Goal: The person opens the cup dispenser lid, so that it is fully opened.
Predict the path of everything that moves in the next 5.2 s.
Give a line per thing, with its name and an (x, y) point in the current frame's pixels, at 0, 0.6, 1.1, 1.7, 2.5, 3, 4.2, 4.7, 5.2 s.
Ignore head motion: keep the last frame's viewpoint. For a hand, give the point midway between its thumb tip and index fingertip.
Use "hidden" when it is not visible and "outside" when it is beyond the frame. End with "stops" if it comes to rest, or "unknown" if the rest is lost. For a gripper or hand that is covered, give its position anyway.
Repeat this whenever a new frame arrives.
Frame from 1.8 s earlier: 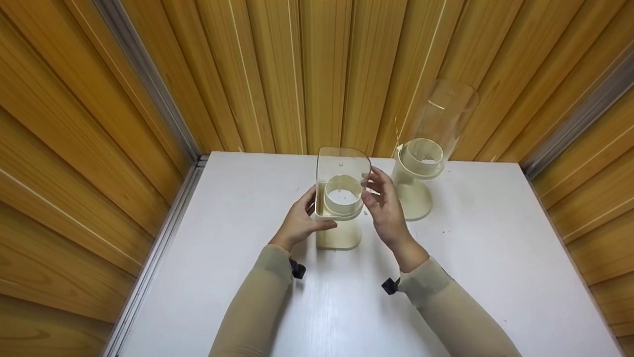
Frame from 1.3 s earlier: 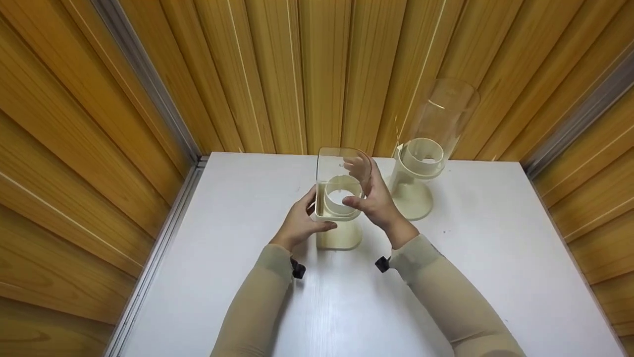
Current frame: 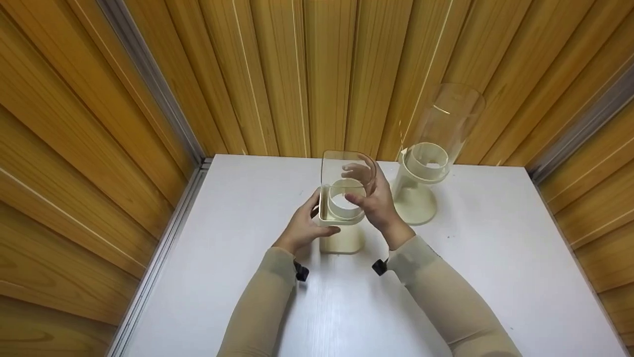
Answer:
clear squarish dispenser lid: (348, 182) (348, 184) (348, 183) (349, 184) (349, 184) (350, 183) (349, 184) (357, 173) (358, 170)
right hand: (353, 177) (355, 178) (355, 178) (359, 175) (355, 188) (355, 189) (355, 187) (365, 171) (365, 170)

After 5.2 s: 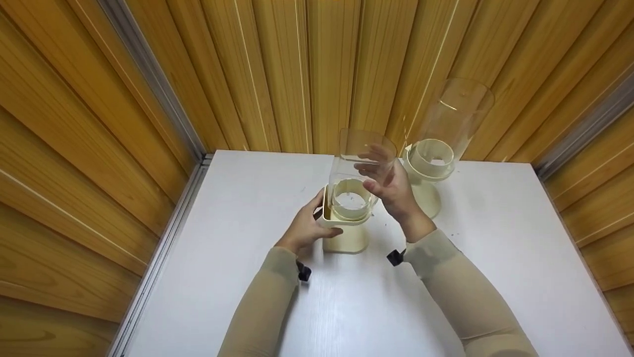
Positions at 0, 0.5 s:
clear squarish dispenser lid: (362, 168) (367, 153)
right hand: (369, 167) (375, 151)

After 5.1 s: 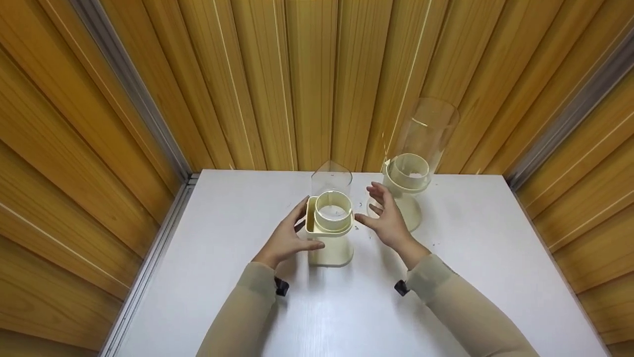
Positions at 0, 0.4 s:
right hand: (370, 202) (384, 207)

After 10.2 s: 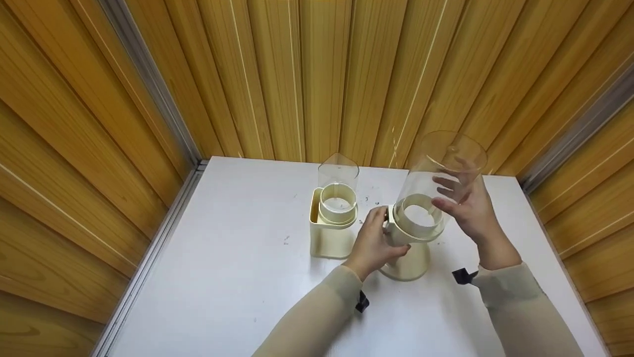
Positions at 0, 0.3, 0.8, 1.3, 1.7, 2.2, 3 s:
clear cylindrical dispenser lid: (442, 179) (442, 180) (442, 183) (443, 182) (442, 181) (443, 178) (457, 171)
right hand: (447, 180) (447, 180) (446, 186) (446, 186) (446, 182) (448, 174) (466, 163)

